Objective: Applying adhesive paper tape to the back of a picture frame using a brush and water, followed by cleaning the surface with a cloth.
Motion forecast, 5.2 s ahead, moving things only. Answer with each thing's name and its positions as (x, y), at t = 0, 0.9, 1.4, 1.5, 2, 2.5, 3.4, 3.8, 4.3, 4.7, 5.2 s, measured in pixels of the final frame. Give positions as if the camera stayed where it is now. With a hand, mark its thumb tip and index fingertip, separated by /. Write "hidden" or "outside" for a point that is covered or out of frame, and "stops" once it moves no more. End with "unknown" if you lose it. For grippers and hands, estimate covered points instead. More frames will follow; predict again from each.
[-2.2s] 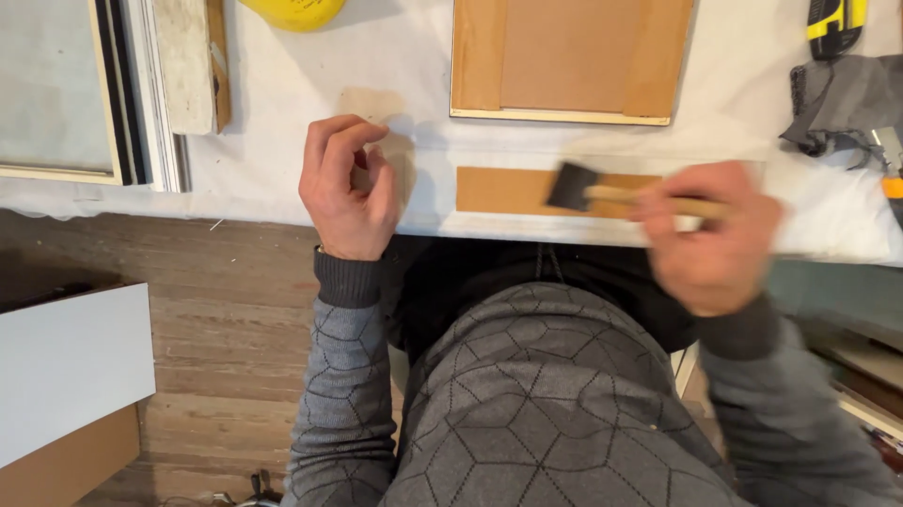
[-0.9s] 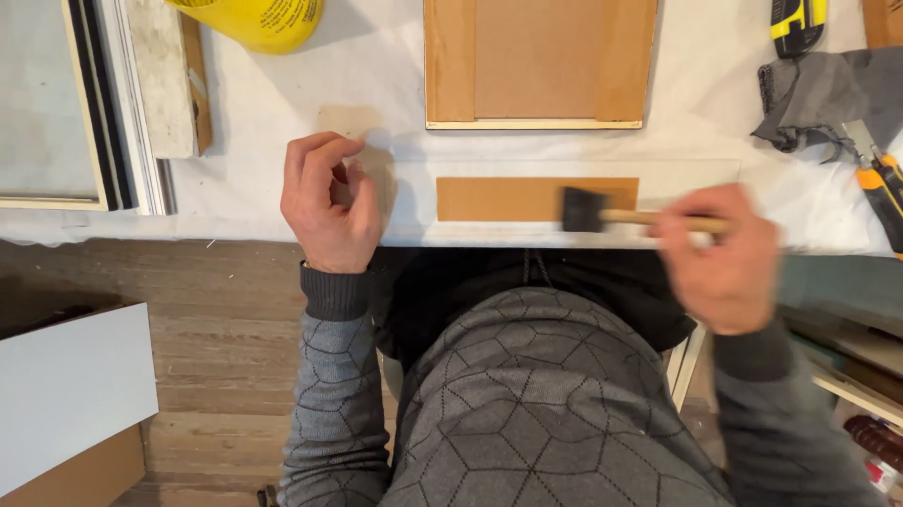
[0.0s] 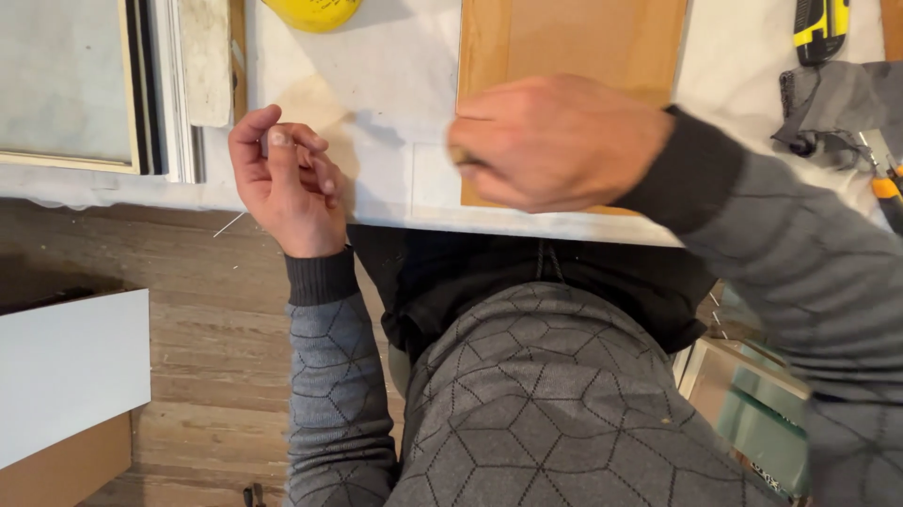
foam brush with wooden handle: (460, 155) (465, 183) (483, 201) (563, 202) (641, 175) (575, 164) (370, 125) hidden hidden hidden hidden
strip of brown paper tape: (553, 206) (553, 206) (553, 206) (553, 206) (553, 206) (553, 206) (553, 206) (553, 206) (553, 206) (553, 206) (570, 185)
right hand: (478, 171)/(485, 160) (479, 196)/(488, 181) (497, 222)/(484, 205) (597, 219)/(582, 203) (681, 185)/(671, 175) (575, 175)/(581, 167) (385, 133)/(377, 117) unknown

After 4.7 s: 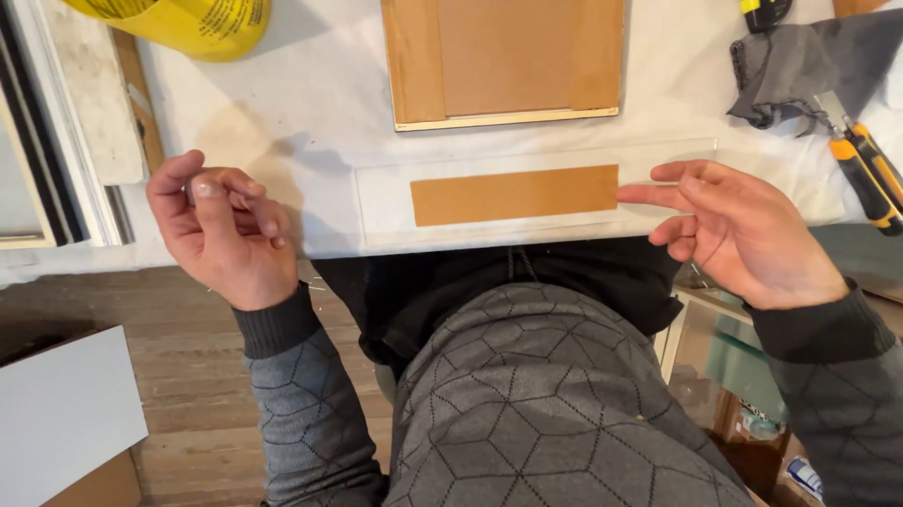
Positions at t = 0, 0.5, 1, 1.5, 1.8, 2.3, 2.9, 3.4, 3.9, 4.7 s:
strip of brown paper tape: (516, 196) (515, 196) (494, 201) (489, 204) (500, 143) (501, 98) stops
left hand: (200, 177)/(200, 169) (197, 177)/(200, 167) (209, 179)/(204, 166) (402, 234)/(382, 201) (423, 227)/(390, 189) (390, 102)/(361, 105) (394, 98)/(346, 61) stops
right hand: (692, 179)/(661, 174) (635, 203)/(629, 178) (617, 200)/(592, 192) (595, 177)/(598, 159) (605, 87)/(615, 79) (620, 64)/(616, 72) (619, 65)/(625, 74) (618, 69)/(626, 73) stops

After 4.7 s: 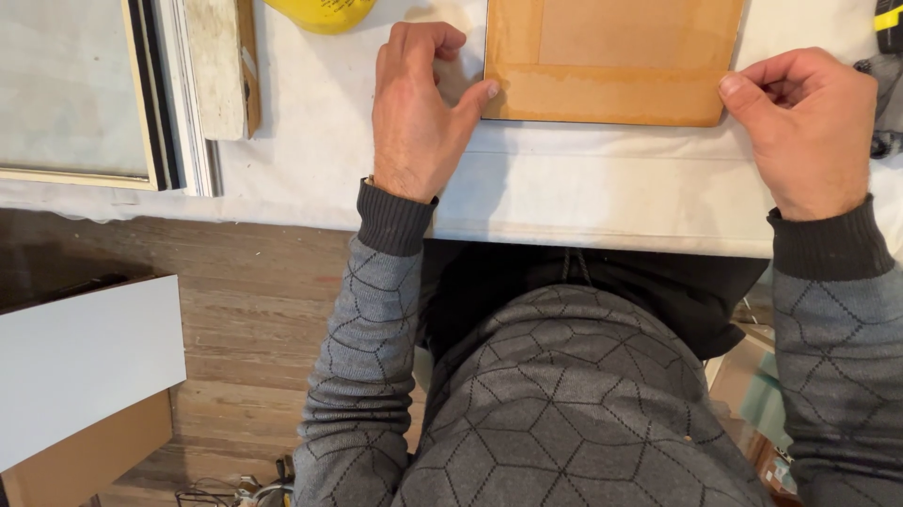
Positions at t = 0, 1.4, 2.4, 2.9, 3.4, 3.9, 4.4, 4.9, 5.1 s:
strip of brown paper tape: (605, 94) (597, 100) (594, 97) (596, 92) (579, 90) stops
grey cloth: (889, 101) (889, 101) (889, 101) (889, 101) (889, 101) outside (895, 93) (856, 65) (877, 81)
left hand: (491, 87)/(454, 44) (495, 107)/(462, 49) (520, 97)/(488, 37) (584, 227)/(532, 116) (399, 149)/(356, 111) (414, 29)/(354, 87) outside outside outside
right hand: (728, 80)/(741, 83) (710, 98)/(730, 96) (710, 99)/(731, 99) (714, 85)/(742, 82) (812, 104)/(847, 88) (827, 140)/(901, 88) outside (867, 118)/(862, 88) (872, 114)/(870, 138)

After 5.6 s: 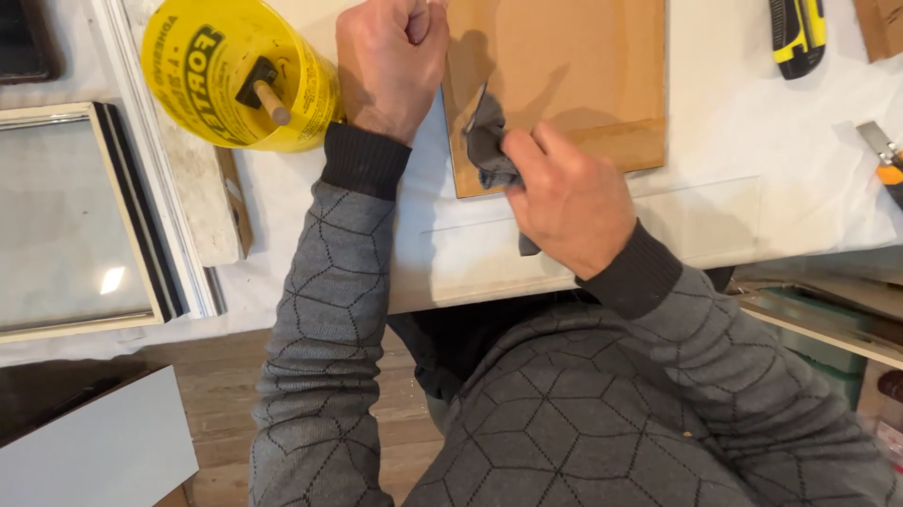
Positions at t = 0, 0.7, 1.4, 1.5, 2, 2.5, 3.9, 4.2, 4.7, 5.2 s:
grey cloth: (491, 145) (837, 102) (629, 214) (627, 216) (514, 244) (677, 192) (459, 301) (485, 254) (782, 168) (793, 150)
left hand: (443, 0)/(404, 41) outside/(409, 42) (446, 5)/(408, 41) (449, 1)/(410, 39) (450, 6)/(412, 40) (446, 6)/(411, 44) (444, 14)/(425, 37) (444, 16)/(427, 36) (449, 24)/(426, 49) (448, 23)/(427, 47)
right hand: (516, 182)/(514, 152) (782, 127)/(832, 91) (654, 196)/(634, 173) (658, 197)/(636, 179) (531, 223)/(512, 201) (684, 182)/(685, 146) (476, 291)/(452, 273) (499, 234)/(482, 215) (786, 183)/(803, 125) (784, 164)/(780, 113)

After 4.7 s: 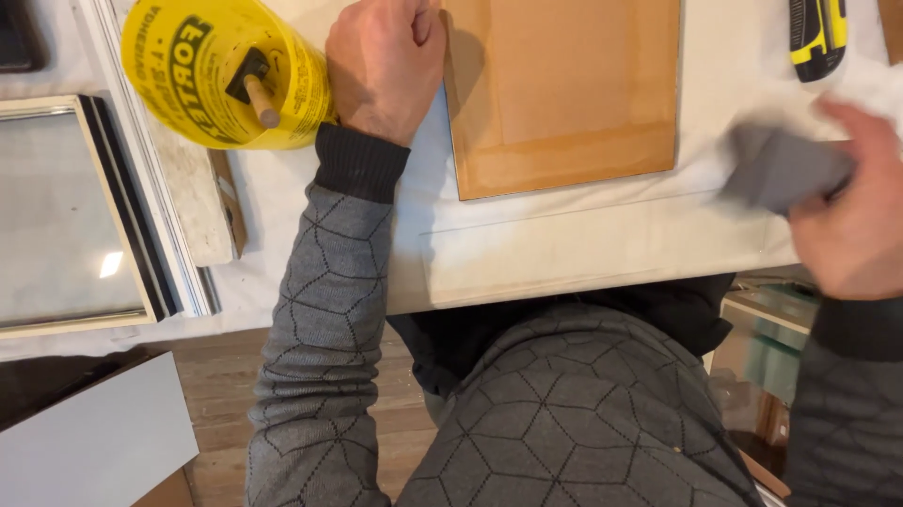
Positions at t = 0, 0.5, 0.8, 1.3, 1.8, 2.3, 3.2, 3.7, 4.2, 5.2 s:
strip of brown paper tape: (567, 162) (567, 162) (567, 162) (567, 162) (567, 162) (567, 162) (567, 162) (577, 124) (587, 113) (587, 113)
picture frame with brown backing: (563, 75) (563, 75) (563, 75) (563, 75) (563, 75) (563, 75) (561, 93) (504, 80) (514, 68) (514, 68)
grey cloth: (780, 169) (793, 152) (819, 143) (808, 164) (788, 157) (665, 190) (728, 143) (705, 86) (685, 37) (681, 47)
left hand: (434, 13)/(410, 40) (433, 12)/(410, 38) (435, 12)/(411, 46) (431, 15)/(407, 42) (429, 16)/(408, 39) (427, 17)/(404, 43) (439, 132)/(404, 160) (528, 188)/(488, 224) (466, 162)/(438, 153) (467, 149)/(442, 142)
right hand: (785, 183)/(804, 123) (783, 165)/(781, 110) (820, 166)/(872, 120) (766, 186)/(804, 175) (766, 184)/(802, 146) (657, 210)/(670, 170) (761, 94)/(705, 71) unknown

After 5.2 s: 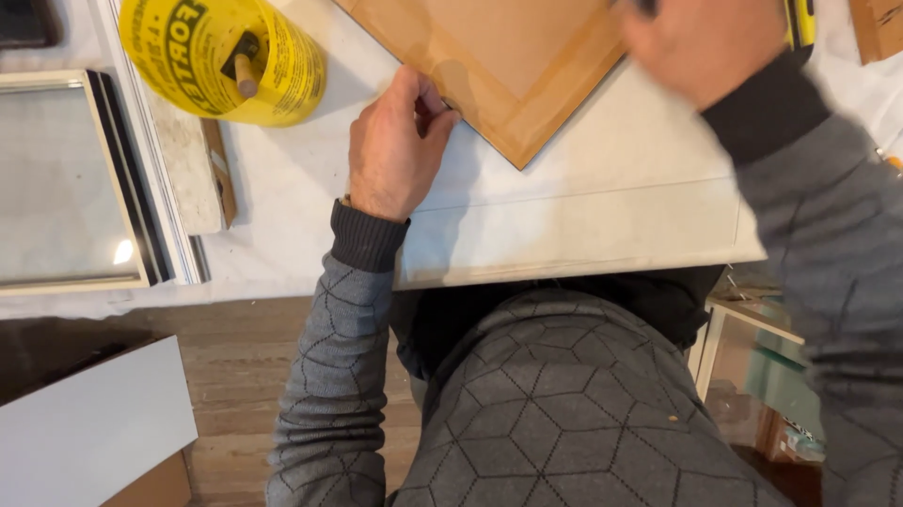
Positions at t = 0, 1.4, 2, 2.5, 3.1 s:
strip of brown paper tape: (566, 87) (562, 83) (528, 117) (525, 114) (552, 134)
picture frame with brown backing: (494, 32) (491, 12) (503, 22) outside (533, 13)
grey cloth: (643, 7) (840, 68) stops
left hand: (452, 116)/(427, 107) (387, 88)/(361, 80) (388, 46)/(356, 5) (366, 58)/(332, 5) (316, 59)/(344, 18)
right hand: (643, 5)/(656, 13) outside outside (665, 3)/outside (662, 104)/(615, 90)

